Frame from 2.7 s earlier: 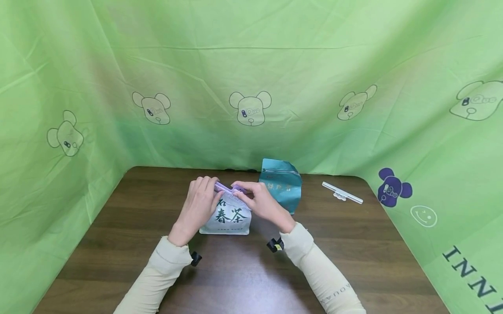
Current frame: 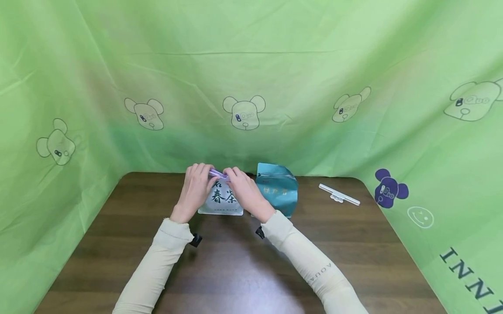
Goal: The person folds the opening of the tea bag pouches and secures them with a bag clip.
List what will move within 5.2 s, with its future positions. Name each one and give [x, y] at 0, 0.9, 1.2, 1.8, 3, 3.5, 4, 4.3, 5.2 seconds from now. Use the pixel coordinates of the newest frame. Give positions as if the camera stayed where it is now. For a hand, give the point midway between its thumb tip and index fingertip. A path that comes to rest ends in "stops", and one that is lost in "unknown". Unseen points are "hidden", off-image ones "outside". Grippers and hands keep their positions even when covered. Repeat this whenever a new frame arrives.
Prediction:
teal tea pouch: [277, 190] [277, 190] [277, 190] [276, 193] [279, 204] [269, 208] [263, 213] stops
left hand: [230, 173] [242, 167] [269, 166] [285, 170] [282, 178] [273, 185] [270, 188] [272, 187] [286, 195]
right hand: [238, 178] [256, 169] [280, 166] [296, 170] [296, 178] [285, 184] [280, 188] [285, 193] [288, 196]

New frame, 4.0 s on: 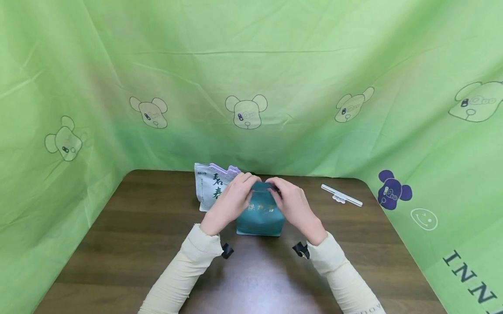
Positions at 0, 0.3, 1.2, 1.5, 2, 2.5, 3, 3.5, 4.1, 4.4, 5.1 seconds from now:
left hand: [270, 187] [272, 186] [287, 194] [288, 193] [290, 194] [289, 194] [289, 194] [287, 190] stops
right hand: [280, 187] [285, 192] [288, 195] [291, 196] [289, 195] [291, 196] [289, 196] [290, 196] [289, 197] stops

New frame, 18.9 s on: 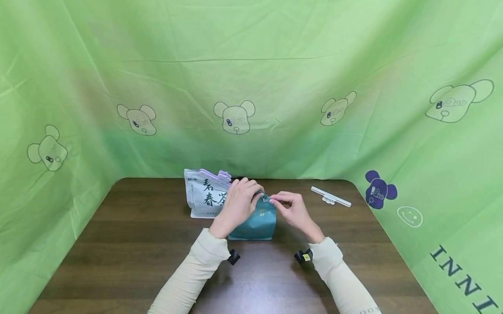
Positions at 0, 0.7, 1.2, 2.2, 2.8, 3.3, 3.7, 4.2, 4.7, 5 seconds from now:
right hand: [284, 201] [276, 196] [276, 196] [277, 199] [278, 199] [281, 201] [282, 200] [285, 201] [309, 199] [326, 191]

